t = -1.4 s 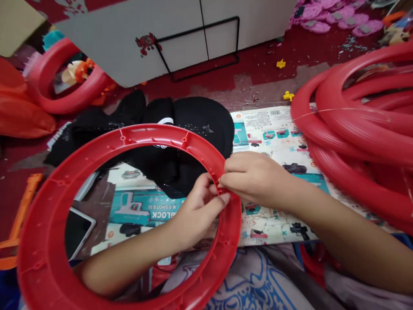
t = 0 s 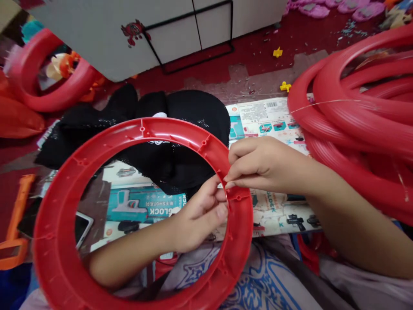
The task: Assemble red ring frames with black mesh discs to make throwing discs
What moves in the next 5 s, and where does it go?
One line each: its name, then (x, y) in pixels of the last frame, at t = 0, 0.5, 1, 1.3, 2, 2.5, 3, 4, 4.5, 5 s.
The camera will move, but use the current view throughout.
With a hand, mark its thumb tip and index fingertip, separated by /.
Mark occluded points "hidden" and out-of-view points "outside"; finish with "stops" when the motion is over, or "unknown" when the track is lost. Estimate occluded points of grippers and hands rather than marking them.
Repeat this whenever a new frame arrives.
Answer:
red plastic ring frame: (143, 219) (126, 223) (128, 219) (125, 220) (128, 222) (133, 215) (135, 220) (138, 219) (123, 217) (138, 220)
left hand: (235, 209)/(239, 175) (232, 203)/(224, 172) (228, 214)/(233, 182) (232, 219)/(239, 179) (228, 200)/(222, 178) (240, 212)/(234, 189) (233, 191)/(227, 175) (237, 187)/(231, 172) (228, 197)/(228, 182) (242, 211)/(240, 185)
right hand: (228, 180)/(232, 188) (221, 175)/(232, 175) (223, 177)/(227, 185) (223, 184)/(229, 189) (222, 176)/(233, 171) (224, 173)/(233, 178) (224, 165)/(233, 164) (222, 173)/(236, 179) (228, 168)/(230, 171) (225, 175)/(233, 182)

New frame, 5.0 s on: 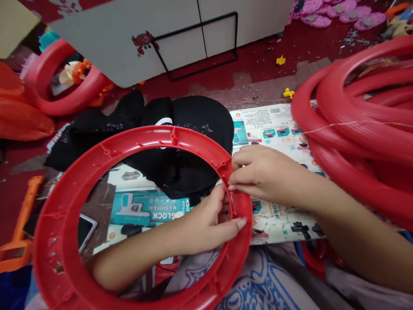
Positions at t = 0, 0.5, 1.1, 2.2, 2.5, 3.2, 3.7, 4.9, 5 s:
red plastic ring frame: (142, 224) (127, 218) (136, 222) (135, 223) (138, 222) (149, 219) (137, 218) (146, 225) (143, 223)
right hand: (229, 180)/(236, 187) (229, 175)/(233, 176) (227, 177)/(232, 183) (232, 183)/(241, 189) (234, 191)/(244, 195) (241, 189)/(256, 189) (233, 173)/(233, 177) (224, 179)/(234, 182) (226, 175)/(234, 175)

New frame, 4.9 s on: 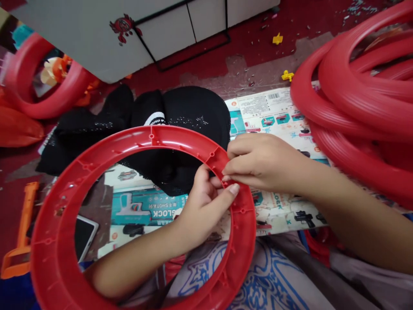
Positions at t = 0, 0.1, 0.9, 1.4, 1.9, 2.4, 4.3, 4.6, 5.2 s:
left hand: (236, 186)/(226, 166) (232, 184)/(222, 168) (238, 217)/(234, 188) (241, 199)/(234, 174) (235, 215)/(237, 183) (234, 190)/(233, 172) unknown
right hand: (223, 174)/(234, 176) (225, 170)/(234, 169) (228, 175)/(229, 180) (227, 175)/(230, 180) (230, 176)/(229, 182) (226, 178)/(234, 181) (231, 170)/(233, 175) (232, 177)/(234, 183) (230, 186)/(240, 183)

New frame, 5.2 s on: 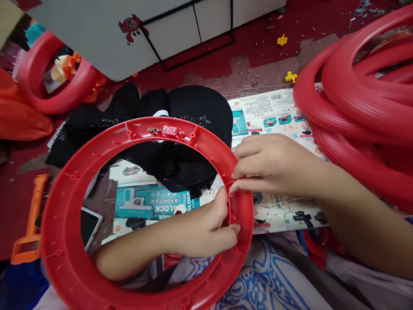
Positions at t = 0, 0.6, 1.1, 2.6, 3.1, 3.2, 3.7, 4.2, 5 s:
red plastic ring frame: (147, 217) (146, 222) (145, 224) (147, 222) (145, 221) (143, 221) (139, 218) (130, 219) (133, 202)
left hand: (237, 230)/(249, 194) (236, 224)/(246, 194) (238, 222)/(243, 195) (246, 195)/(232, 174) (233, 198)/(229, 174) (232, 198)/(228, 173) (232, 207)/(231, 183) (239, 210)/(235, 182) (250, 215)/(242, 177)
right hand: (230, 184)/(239, 182) (236, 190)/(238, 193) (231, 184)/(232, 188) (233, 181)/(237, 187) (230, 179)/(238, 176) (230, 178)/(235, 178) (230, 173)/(228, 181) (228, 175)/(222, 155) (225, 180)/(222, 170)

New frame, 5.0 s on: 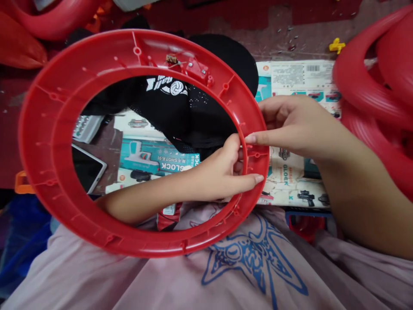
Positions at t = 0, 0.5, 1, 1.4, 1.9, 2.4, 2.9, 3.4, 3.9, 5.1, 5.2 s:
red plastic ring frame: (143, 143) (156, 139) (159, 144) (157, 157) (162, 159) (154, 168) (149, 165) (155, 168) (164, 164) (159, 170) (156, 169)
left hand: (263, 179)/(260, 143) (248, 214)/(265, 190) (249, 202)/(260, 183) (249, 207)/(260, 184) (258, 226)/(260, 191) (264, 155)/(255, 136) (255, 175)/(258, 148) (257, 184)/(256, 160) (268, 166)/(268, 150) (250, 189)/(262, 160) (250, 189)/(263, 157)
right hand: (245, 141)/(242, 131) (252, 131)/(249, 119) (250, 131)/(248, 123) (254, 129)/(253, 113) (257, 135)/(252, 128) (252, 136)/(245, 129) (262, 128)/(254, 139) (252, 142)/(263, 145) (253, 142)/(263, 145) (258, 139)/(249, 147) (259, 143)/(250, 151)

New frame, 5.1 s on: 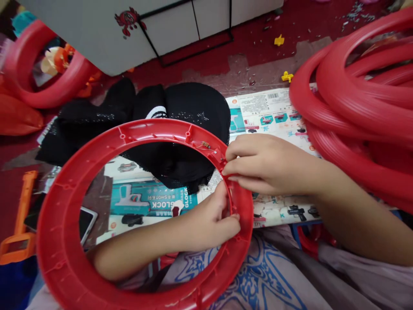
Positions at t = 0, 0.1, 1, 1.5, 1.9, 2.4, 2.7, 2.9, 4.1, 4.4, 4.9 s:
red plastic ring frame: (145, 219) (142, 219) (145, 220) (150, 219) (143, 215) (139, 220) (145, 222) (146, 221) (141, 216) (140, 217) (135, 216)
left hand: (238, 217)/(245, 185) (238, 216)/(246, 181) (239, 218)/(244, 191) (240, 222)/(246, 195) (241, 218)/(246, 185) (242, 216)/(244, 176) (238, 188)/(235, 166) (238, 181)/(232, 164) (237, 201)/(232, 172) (234, 206)/(232, 174) (233, 206)/(230, 174)
right hand: (232, 171)/(229, 177) (234, 176)/(230, 181) (236, 175)/(236, 187) (233, 179)/(242, 187) (234, 179)/(238, 183) (234, 174)/(233, 176) (231, 178)/(232, 182) (231, 175)/(232, 179) (239, 179)/(242, 185) (231, 169)/(233, 175) (225, 166)/(228, 168)

